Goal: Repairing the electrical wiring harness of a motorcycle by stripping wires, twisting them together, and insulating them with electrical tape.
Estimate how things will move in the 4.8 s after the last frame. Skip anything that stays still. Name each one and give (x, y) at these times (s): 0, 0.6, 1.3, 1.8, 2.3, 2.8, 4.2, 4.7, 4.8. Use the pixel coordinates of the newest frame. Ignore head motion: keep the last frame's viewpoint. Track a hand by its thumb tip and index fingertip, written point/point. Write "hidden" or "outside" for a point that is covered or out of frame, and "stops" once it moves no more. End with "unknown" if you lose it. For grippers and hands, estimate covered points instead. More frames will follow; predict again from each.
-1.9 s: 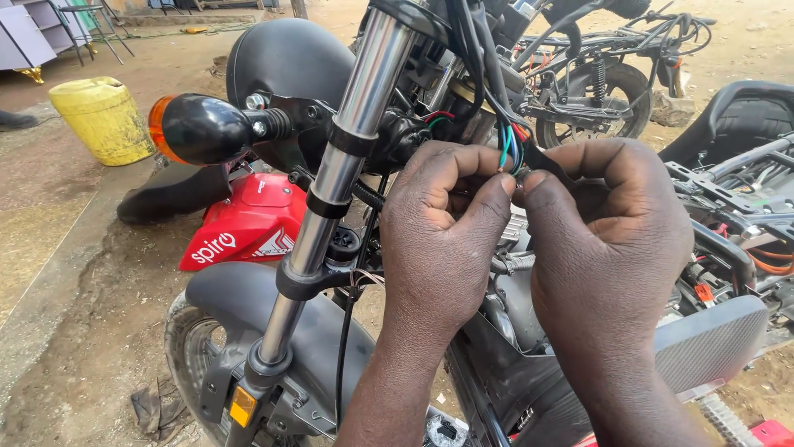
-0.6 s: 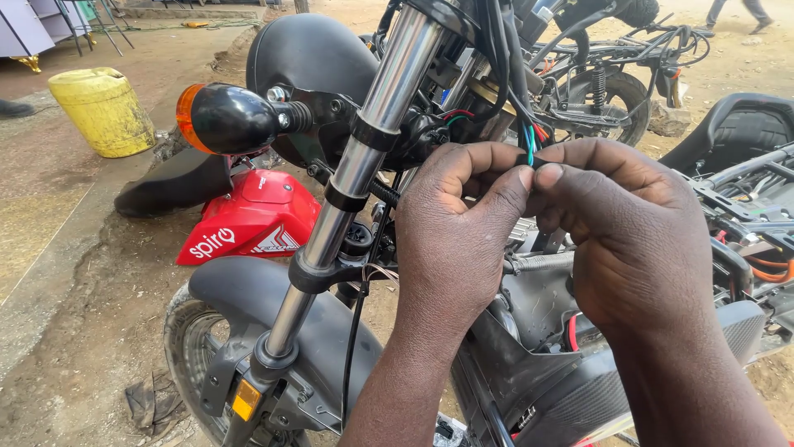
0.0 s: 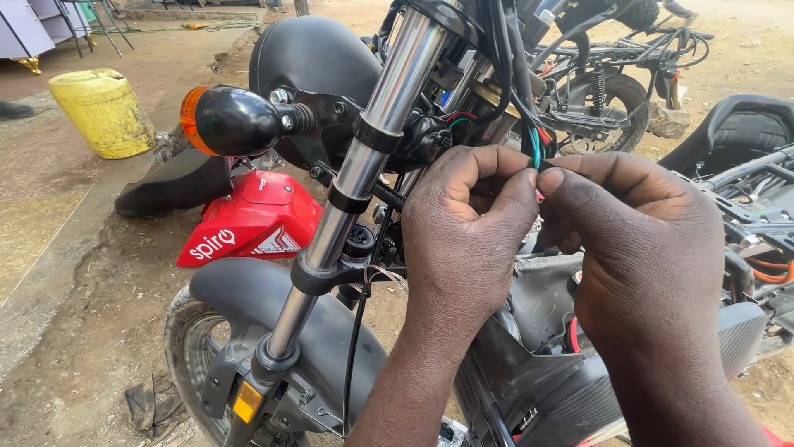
bundle of colored wires: (538, 145) (535, 145) (540, 139) (539, 140) (538, 143) (521, 144) (539, 144) stops
strip of black electrical tape: (543, 169) (532, 179) (530, 168) (518, 164) (533, 167) (525, 176) (531, 172) stops
left hand: (528, 175)/(526, 169) (557, 193)/(524, 175) (515, 177)/(533, 166) (507, 182)/(496, 181) (526, 176)/(526, 153) (508, 171)/(526, 175) (510, 174)/(533, 158) (505, 180)/(501, 155) (509, 184)/(527, 164)
right hand: (544, 175)/(545, 174) (569, 172)/(541, 235) (525, 172)/(536, 171) (546, 167)/(558, 187) (547, 199)/(530, 183) (550, 172)/(526, 168) (539, 171)/(546, 178) (556, 167)/(568, 177) (555, 168)/(561, 180)

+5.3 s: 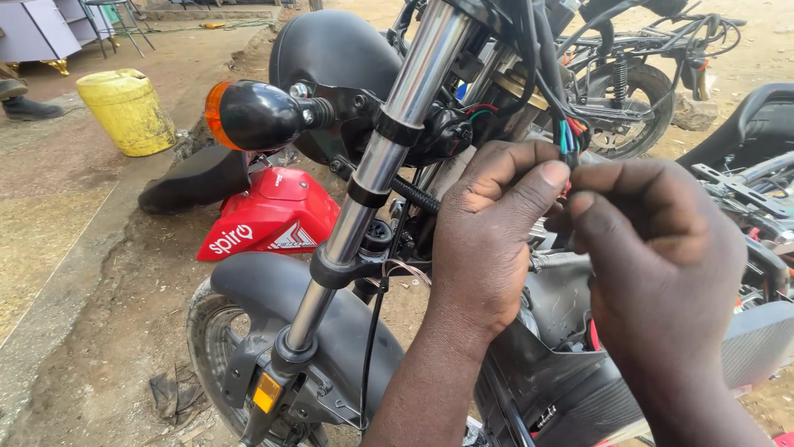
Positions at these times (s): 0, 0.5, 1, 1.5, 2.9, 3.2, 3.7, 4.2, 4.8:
left hand: (557, 169)/(560, 159) (549, 163)/(560, 163) (545, 157)/(555, 156) (565, 170)/(557, 154) (545, 174)/(556, 153) (564, 177)/(562, 165) (567, 163)/(549, 157) (561, 165)/(545, 167) (533, 180)/(538, 147)
right hand: (578, 198)/(577, 176) (569, 177)/(579, 166) (560, 175)/(581, 168) (544, 198)/(538, 179) (565, 187)/(558, 175) (560, 192)/(573, 179) (559, 218)/(567, 173) (564, 201)/(569, 173) (557, 174)/(562, 189)

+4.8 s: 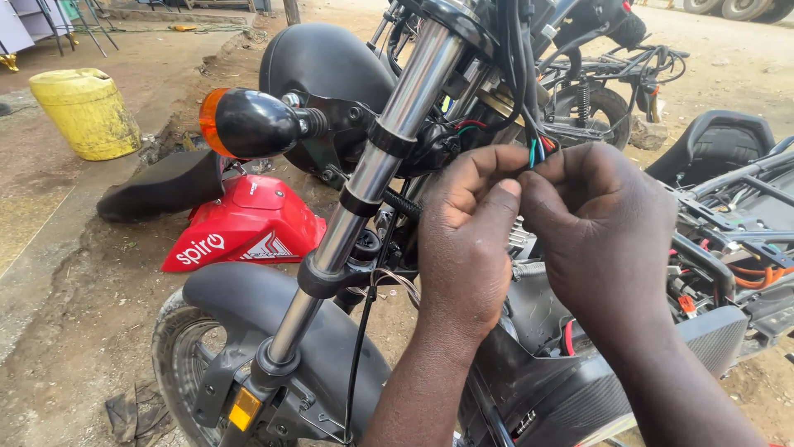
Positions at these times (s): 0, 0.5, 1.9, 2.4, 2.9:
bundle of colored wires: (538, 149) (540, 175) hidden hidden hidden
motorcycle handlebar and front fork assembly: (392, 139) (392, 139) (399, 127) (428, 145) (497, 182)
left hand: (516, 187)/(520, 156) (548, 194)/(561, 147) outside (602, 10)/outside (678, 139)/outside
right hand: (538, 182)/(542, 196) outside unknown

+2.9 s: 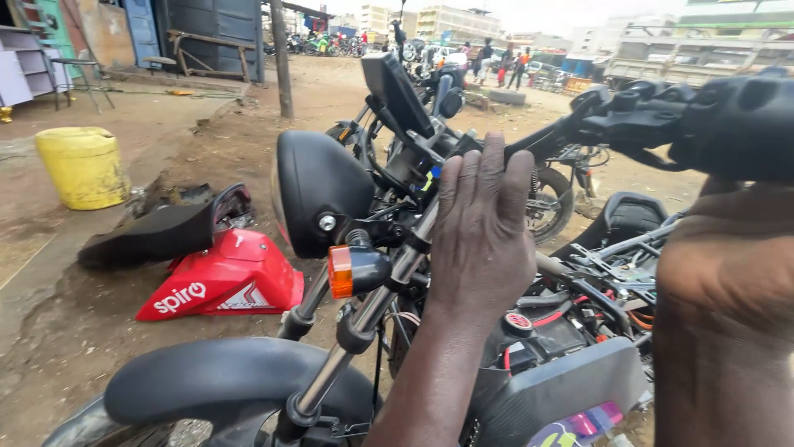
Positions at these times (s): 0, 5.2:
motorcycle handlebar and front fork assembly: (416, 238) (436, 260)
left hand: (504, 219)/(526, 166) (436, 350)/(454, 344)

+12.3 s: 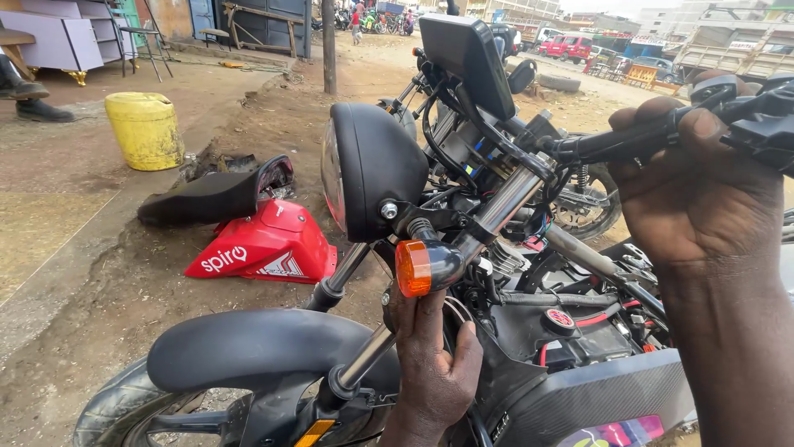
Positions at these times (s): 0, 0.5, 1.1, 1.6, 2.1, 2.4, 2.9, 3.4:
right hand: (684, 126)/(689, 121) (694, 122)/(705, 96) (695, 125)/(710, 84) (695, 117)/(709, 82) (684, 118)/(691, 106) (693, 128)/(685, 103) (681, 129)/(687, 128) (686, 118)/(675, 108)

